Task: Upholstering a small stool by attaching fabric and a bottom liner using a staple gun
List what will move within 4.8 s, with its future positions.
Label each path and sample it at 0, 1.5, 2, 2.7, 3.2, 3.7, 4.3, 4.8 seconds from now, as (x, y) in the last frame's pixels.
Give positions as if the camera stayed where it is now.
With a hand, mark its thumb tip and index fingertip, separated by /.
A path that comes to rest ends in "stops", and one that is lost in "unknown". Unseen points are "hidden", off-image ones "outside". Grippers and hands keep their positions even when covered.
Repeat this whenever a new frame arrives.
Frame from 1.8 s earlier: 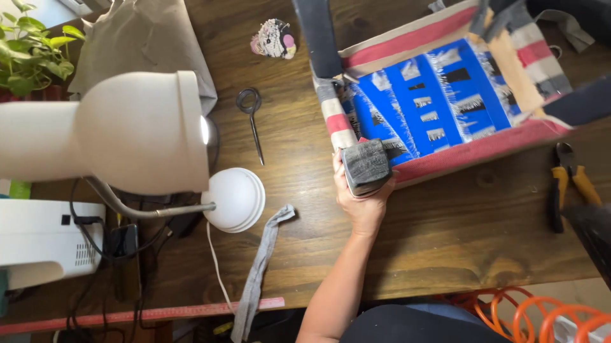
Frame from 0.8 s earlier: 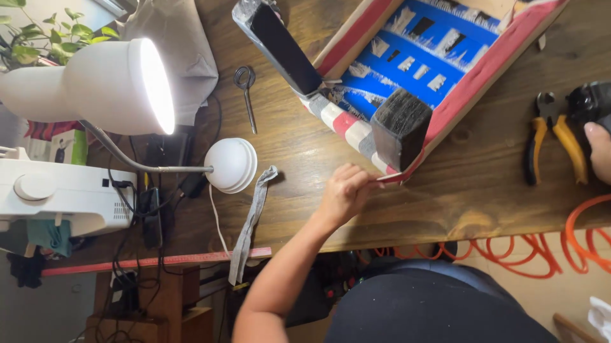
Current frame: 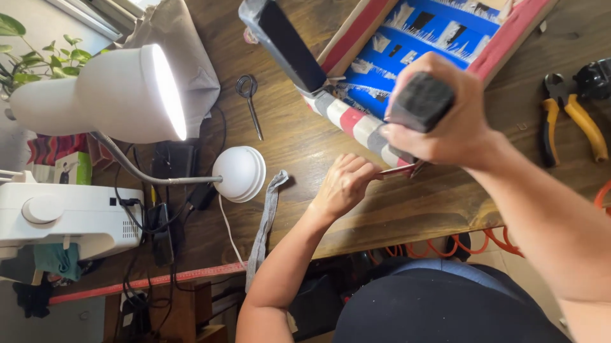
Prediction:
small stool with striped fabric and black legs: (420, 52) (385, 69) (386, 69) (403, 53) (365, 80) (362, 70) (371, 65) (378, 53)
black pneumatic staple gun with orange hose: (597, 81) (597, 81) (597, 81) (597, 81) (597, 81) outside outside (610, 278)
left hand: (373, 168)/(376, 174) (441, 119)/(432, 126) (451, 117)/(450, 119) (460, 143)/(453, 141) (439, 137)/(442, 141) (439, 128)/(441, 126) (442, 124)/(443, 124) (449, 122)/(445, 120)
right hand: (385, 123)/(398, 95) (503, 123)/(501, 85) (542, 107)/(524, 66) (536, 223)/(565, 195) (516, 233)/(510, 213) (597, 149)/outside outside (608, 259)/outside

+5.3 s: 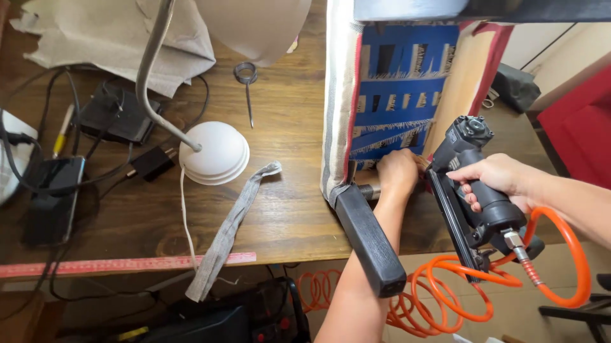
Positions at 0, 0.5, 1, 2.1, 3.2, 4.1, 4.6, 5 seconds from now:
small stool with striped fabric and black legs: (401, 100) (403, 103) (415, 101) (425, 100) (417, 98) (408, 99) (419, 98) (420, 99)
black pneumatic staple gun with orange hose: (477, 191) (477, 189) (489, 176) (500, 172) (499, 151) (498, 160) (509, 153) (505, 158)
left hand: (413, 161)/(409, 164) (410, 162)/(409, 164) (410, 162)/(415, 164) (414, 162)/(419, 164) (408, 158)/(413, 155) (411, 165)/(418, 168) (409, 163)/(421, 162) (409, 184)/(412, 178)
right hand: (449, 178)/(464, 182) (441, 165)/(463, 183) (444, 157)/(461, 176) (458, 166)/(473, 180) (477, 157)/(501, 170) (467, 153)/(481, 160) (478, 150)/(486, 164) (476, 154)/(478, 170)

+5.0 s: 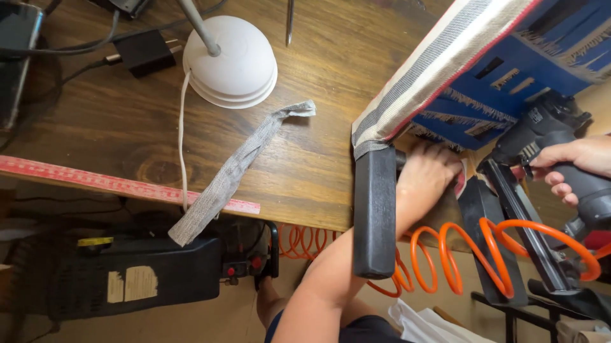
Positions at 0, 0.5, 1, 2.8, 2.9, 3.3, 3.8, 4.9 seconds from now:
small stool with striped fabric and black legs: (511, 81) (503, 76) (509, 72) (483, 66) (486, 61) (494, 65) (521, 72) outside
black pneumatic staple gun with orange hose: (554, 176) (530, 178) (538, 175) hidden hidden (548, 207) (554, 201) (544, 207)
left hand: (449, 177)/(454, 171) (446, 170)/(465, 156) (447, 169)/(451, 166) (484, 153)/(487, 130) (483, 154)/(485, 129) (489, 162)/(510, 132) (488, 167)/(510, 143) outside
right hand: (533, 165)/(524, 182) (511, 171)/(517, 182) (513, 167)/(513, 182) unknown

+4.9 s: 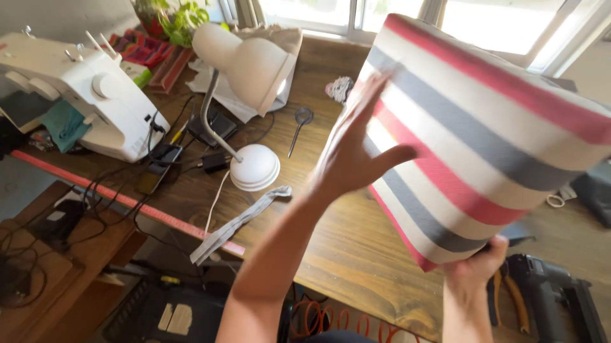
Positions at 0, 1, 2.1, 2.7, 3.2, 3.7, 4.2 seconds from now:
small stool with striped fabric and black legs: (463, 143) (436, 136) (411, 147) (395, 137) (396, 135) (400, 132) (413, 127)
left hand: (425, 167)/(400, 85) (332, 163)/(347, 145) (332, 187)/(323, 170) (340, 185)/(315, 165) (323, 170)/(304, 147) (320, 168)/(301, 144) (305, 151)/(291, 129)
right hand: (489, 230)/(481, 215) (445, 231)/(452, 233) (441, 210)/(462, 208) (413, 213)/(439, 198) (386, 249)/(447, 214) (390, 254)/(443, 214) (417, 251)/(471, 188)

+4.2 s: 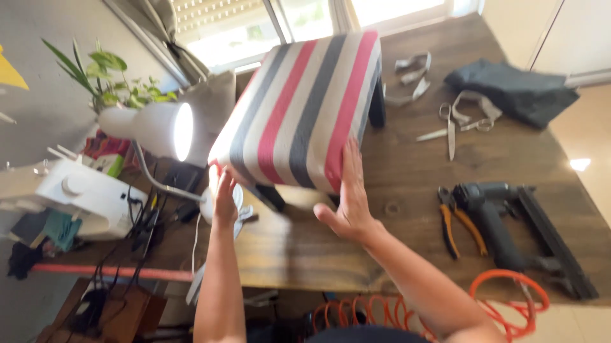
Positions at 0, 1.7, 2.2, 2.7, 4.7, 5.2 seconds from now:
small stool with striped fabric and black legs: (298, 112) (319, 97) (313, 44) (335, 140) (346, 182) (346, 182)
black fabric liner sheet: (514, 91) hidden hidden hidden hidden (325, 55)
left hand: (233, 167)/(221, 154) (235, 106)/(269, 105) (257, 59)/(255, 30) (280, 172)/(280, 137) (245, 159)/(249, 149) (300, 146)/(309, 132)

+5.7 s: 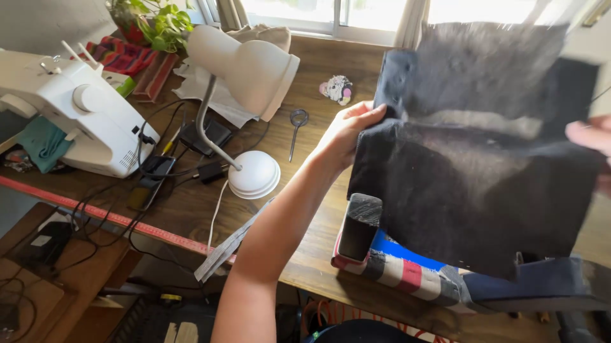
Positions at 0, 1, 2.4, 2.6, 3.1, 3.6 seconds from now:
black fabric liner sheet: (477, 152) (428, 210) stops
left hand: (385, 112)/(382, 118) (376, 169)/(364, 164) (363, 221)/(351, 205) (363, 223)/(345, 207) (444, 302)/(453, 295) (458, 293)/(455, 300)

